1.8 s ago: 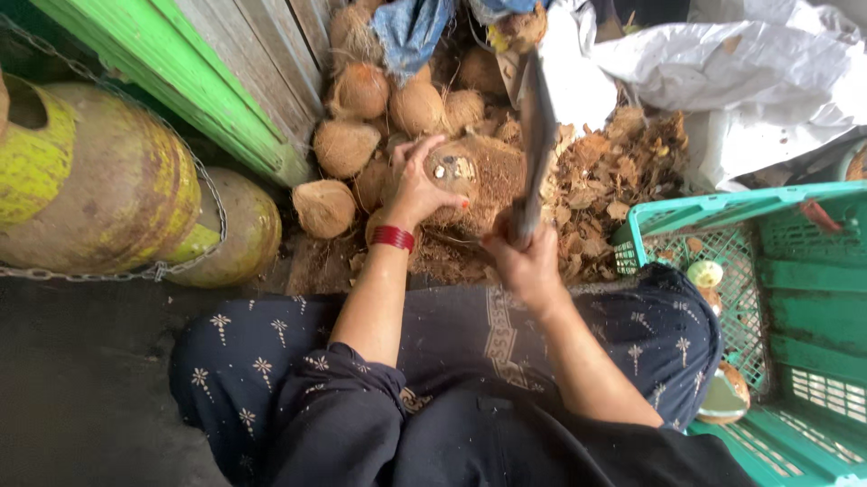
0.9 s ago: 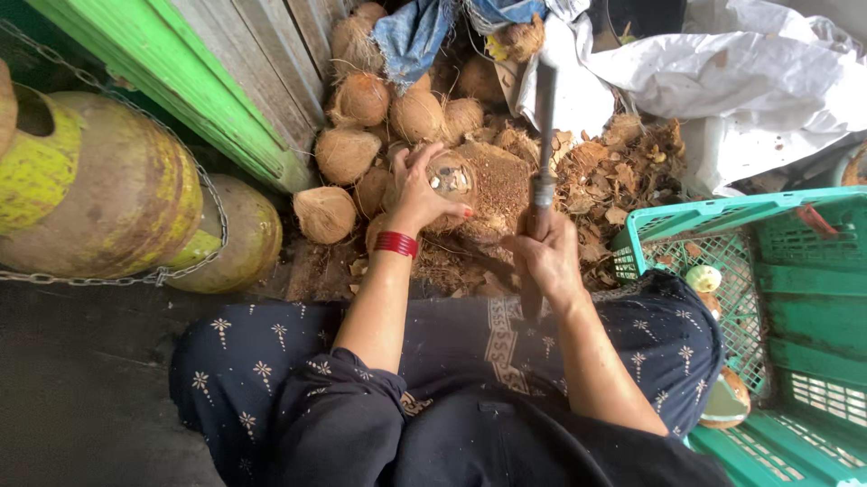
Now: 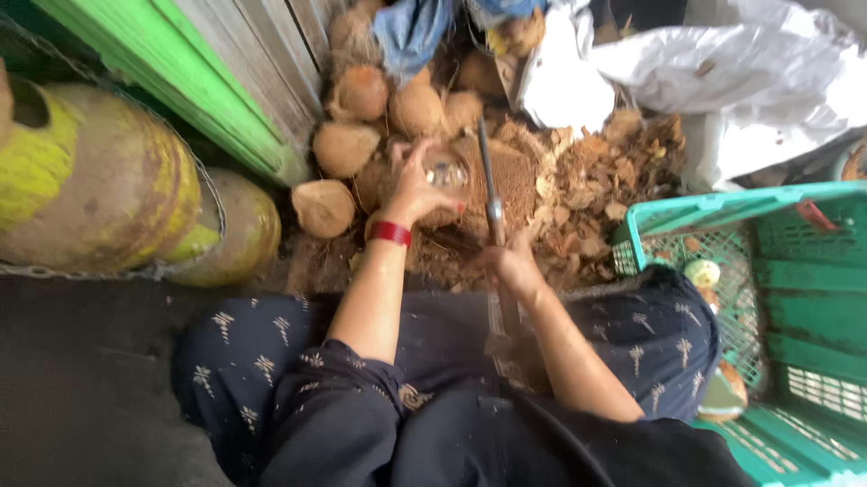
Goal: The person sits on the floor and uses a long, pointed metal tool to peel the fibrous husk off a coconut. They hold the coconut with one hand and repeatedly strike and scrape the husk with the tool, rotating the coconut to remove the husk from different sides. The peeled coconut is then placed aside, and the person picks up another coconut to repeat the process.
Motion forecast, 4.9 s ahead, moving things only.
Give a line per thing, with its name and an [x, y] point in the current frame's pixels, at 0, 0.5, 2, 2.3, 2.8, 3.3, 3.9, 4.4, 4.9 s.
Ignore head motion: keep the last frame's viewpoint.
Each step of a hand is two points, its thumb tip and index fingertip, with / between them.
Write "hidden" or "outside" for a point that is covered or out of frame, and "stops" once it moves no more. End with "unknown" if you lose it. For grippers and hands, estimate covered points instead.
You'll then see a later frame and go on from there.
machete with wooden handle: [493, 206] [511, 215] [500, 179] [484, 211] [491, 221] [495, 205] [482, 222] [482, 218] [491, 219]
left hand: [460, 209]/[441, 141] [459, 202]/[437, 137] [458, 207]/[437, 142] [464, 207]/[444, 136] [458, 206]/[436, 143] [458, 210]/[432, 142] [446, 215]/[424, 148] [443, 208]/[408, 147] [453, 201]/[421, 135]
right hand: [479, 256]/[488, 241] [492, 247]/[498, 243] [481, 242]/[493, 239] [473, 252]/[474, 252] [476, 265]/[484, 258] [477, 251]/[477, 242] [466, 268]/[471, 261] [466, 266]/[477, 259] [480, 261]/[483, 244]

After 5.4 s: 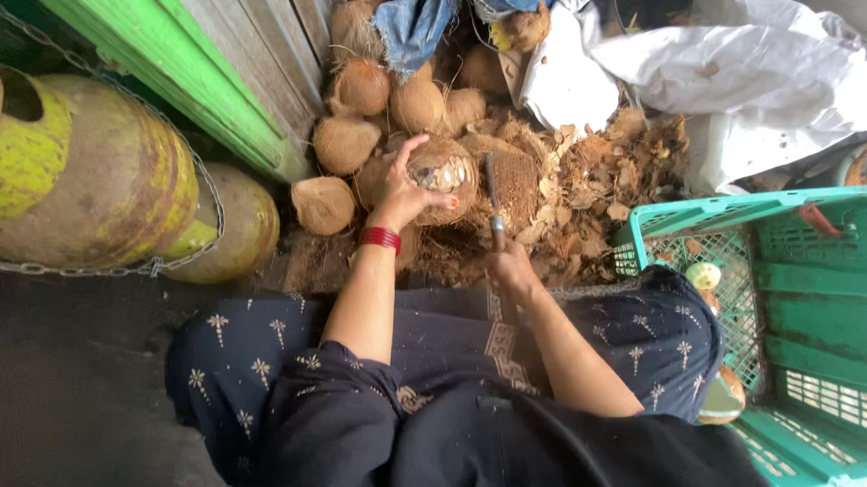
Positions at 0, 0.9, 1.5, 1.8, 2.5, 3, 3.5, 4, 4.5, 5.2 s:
machete with wooden handle: [496, 219] [490, 206] [488, 221] [523, 190] [467, 214] [482, 215] [494, 217] [465, 203] [489, 216] [516, 188]
right hand: [478, 258]/[477, 246] [481, 255]/[486, 247] [478, 262]/[481, 258] [480, 234]/[486, 239] [462, 267]/[464, 254] [473, 257]/[474, 247] [483, 259]/[483, 256] [479, 246]/[467, 240] [477, 265]/[480, 256] [494, 238]/[506, 240]

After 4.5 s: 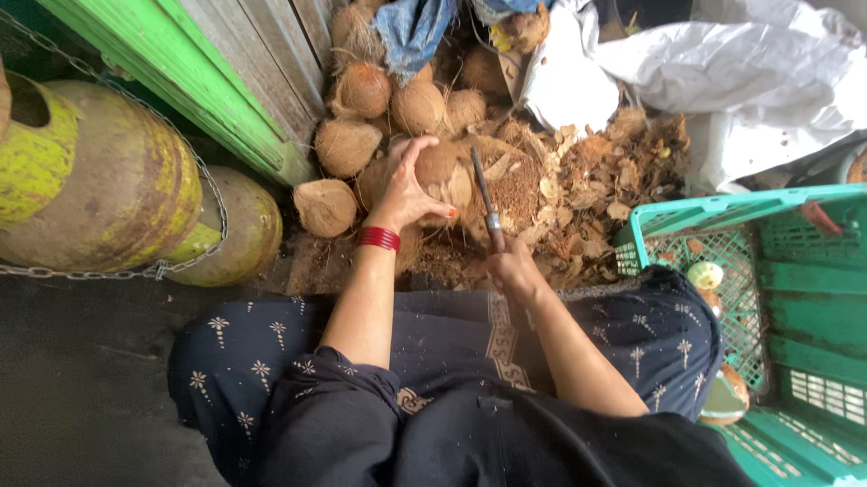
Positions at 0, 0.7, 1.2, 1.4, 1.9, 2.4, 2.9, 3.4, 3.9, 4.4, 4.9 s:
brown coconut with chipped shell: [435, 177] [441, 178] [436, 178] [428, 178] [416, 182] [416, 177] [409, 184] [428, 196] [435, 184] [437, 185] [450, 185]
machete with wooden handle: [490, 216] [518, 189] [487, 211] [482, 206] [496, 221] [478, 212] [487, 215] [481, 228] [484, 211] [479, 206] [531, 195]
left hand: [459, 214]/[440, 139] [463, 211]/[442, 141] [466, 198]/[440, 134] [457, 200]/[429, 143] [427, 183]/[394, 148] [427, 168]/[390, 138] [407, 176]/[378, 156] [447, 209]/[409, 148] [460, 209]/[418, 149] [466, 213]/[433, 146] [469, 215]/[442, 150]
right hand: [479, 265]/[482, 256] [496, 239]/[508, 241] [477, 262]/[481, 242] [474, 257]/[476, 245] [475, 257]/[478, 255] [480, 267]/[481, 254] [481, 261]/[485, 256] [471, 269]/[472, 272] [486, 249]/[480, 239] [486, 258]/[478, 222] [497, 239]/[503, 250]

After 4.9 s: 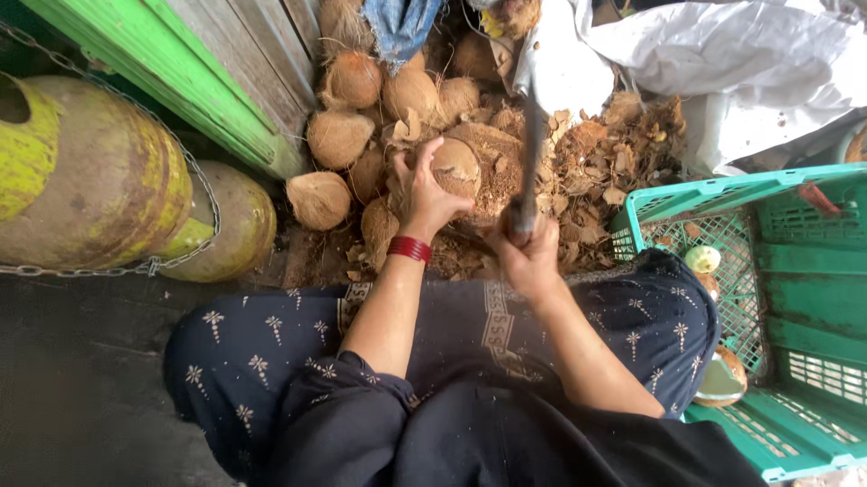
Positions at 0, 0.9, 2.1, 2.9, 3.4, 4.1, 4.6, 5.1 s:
brown coconut with chipped shell: [444, 174] [433, 177] [429, 176] [446, 172] [452, 174] [423, 171] [426, 173] [431, 169]
machete with wooden handle: [526, 183] [518, 209] [502, 209] [500, 207] [516, 208] [483, 219] [484, 216] [479, 208]
left hand: [465, 205]/[435, 140] [456, 205]/[424, 137] [455, 207]/[418, 144] [471, 208]/[459, 140] [473, 212]/[461, 142] [448, 199]/[411, 131] [459, 196]/[405, 138] [461, 203]/[408, 133]
right hand: [493, 228]/[499, 239] [497, 247]/[500, 240] [477, 250]/[475, 231] [491, 246]/[491, 233] [493, 239]/[491, 233] [467, 258]/[464, 256] [464, 255]/[464, 248] [469, 257]/[473, 245]

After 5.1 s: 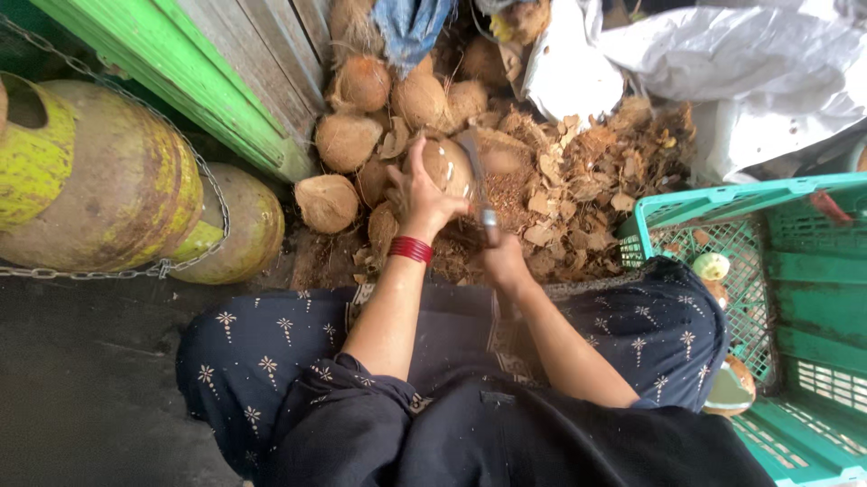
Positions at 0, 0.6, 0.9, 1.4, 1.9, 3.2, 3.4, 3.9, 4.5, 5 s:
brown coconut with chipped shell: [439, 173] [441, 181] [431, 180] [426, 178] [424, 179] [417, 187] [418, 186] [417, 186] [416, 184] [410, 189]
machete with wooden handle: [486, 212] [492, 216] [488, 214] [494, 207] [486, 213] [470, 213] [500, 186] [480, 222] [483, 213] [497, 190]
left hand: [469, 207]/[416, 137] [450, 225]/[446, 147] [456, 213]/[417, 138] [437, 208]/[424, 136] [433, 209]/[422, 137] [447, 219]/[412, 152] [441, 217]/[417, 149] [433, 217]/[418, 148] [438, 209]/[405, 140] [435, 218]/[410, 151]
right hand: [476, 261]/[480, 250] [481, 262]/[479, 254] [481, 262]/[484, 247] [480, 245]/[484, 234] [476, 247]/[476, 246] [462, 257]/[468, 240] [483, 252]/[491, 234] [471, 265]/[472, 260] [476, 263]/[483, 254] [489, 234]/[496, 233]

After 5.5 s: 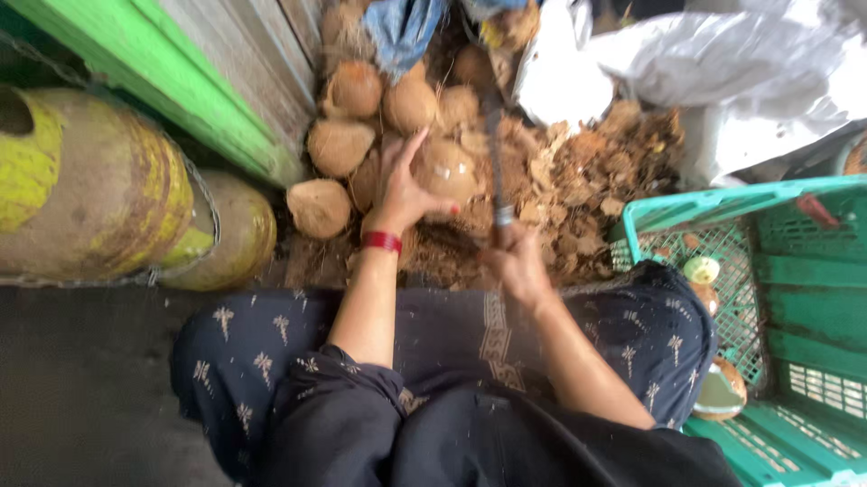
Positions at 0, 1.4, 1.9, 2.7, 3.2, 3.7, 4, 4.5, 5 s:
brown coconut with chipped shell: [439, 176] [416, 184] [409, 184] [411, 185] [407, 185] [415, 184] [420, 182] [429, 181] [413, 183]
machete with wooden handle: [503, 208] [496, 216] [477, 218] [500, 194] [529, 202] [495, 221] [489, 217] [489, 222] [467, 210]
left hand: [458, 207]/[425, 127] [440, 205]/[405, 143] [437, 204]/[398, 147] [435, 215]/[419, 150] [436, 215]/[398, 142] [443, 215]/[411, 142] [442, 216]/[413, 144] [452, 214]/[426, 143] [432, 210]/[403, 147]
right hand: [488, 258]/[487, 243] [481, 256]/[483, 251] [464, 261]/[472, 257] [483, 245]/[492, 240] [499, 239]/[508, 233] [477, 265]/[475, 255] [480, 259]/[483, 248] [471, 264]/[474, 260] [465, 253]/[464, 246]

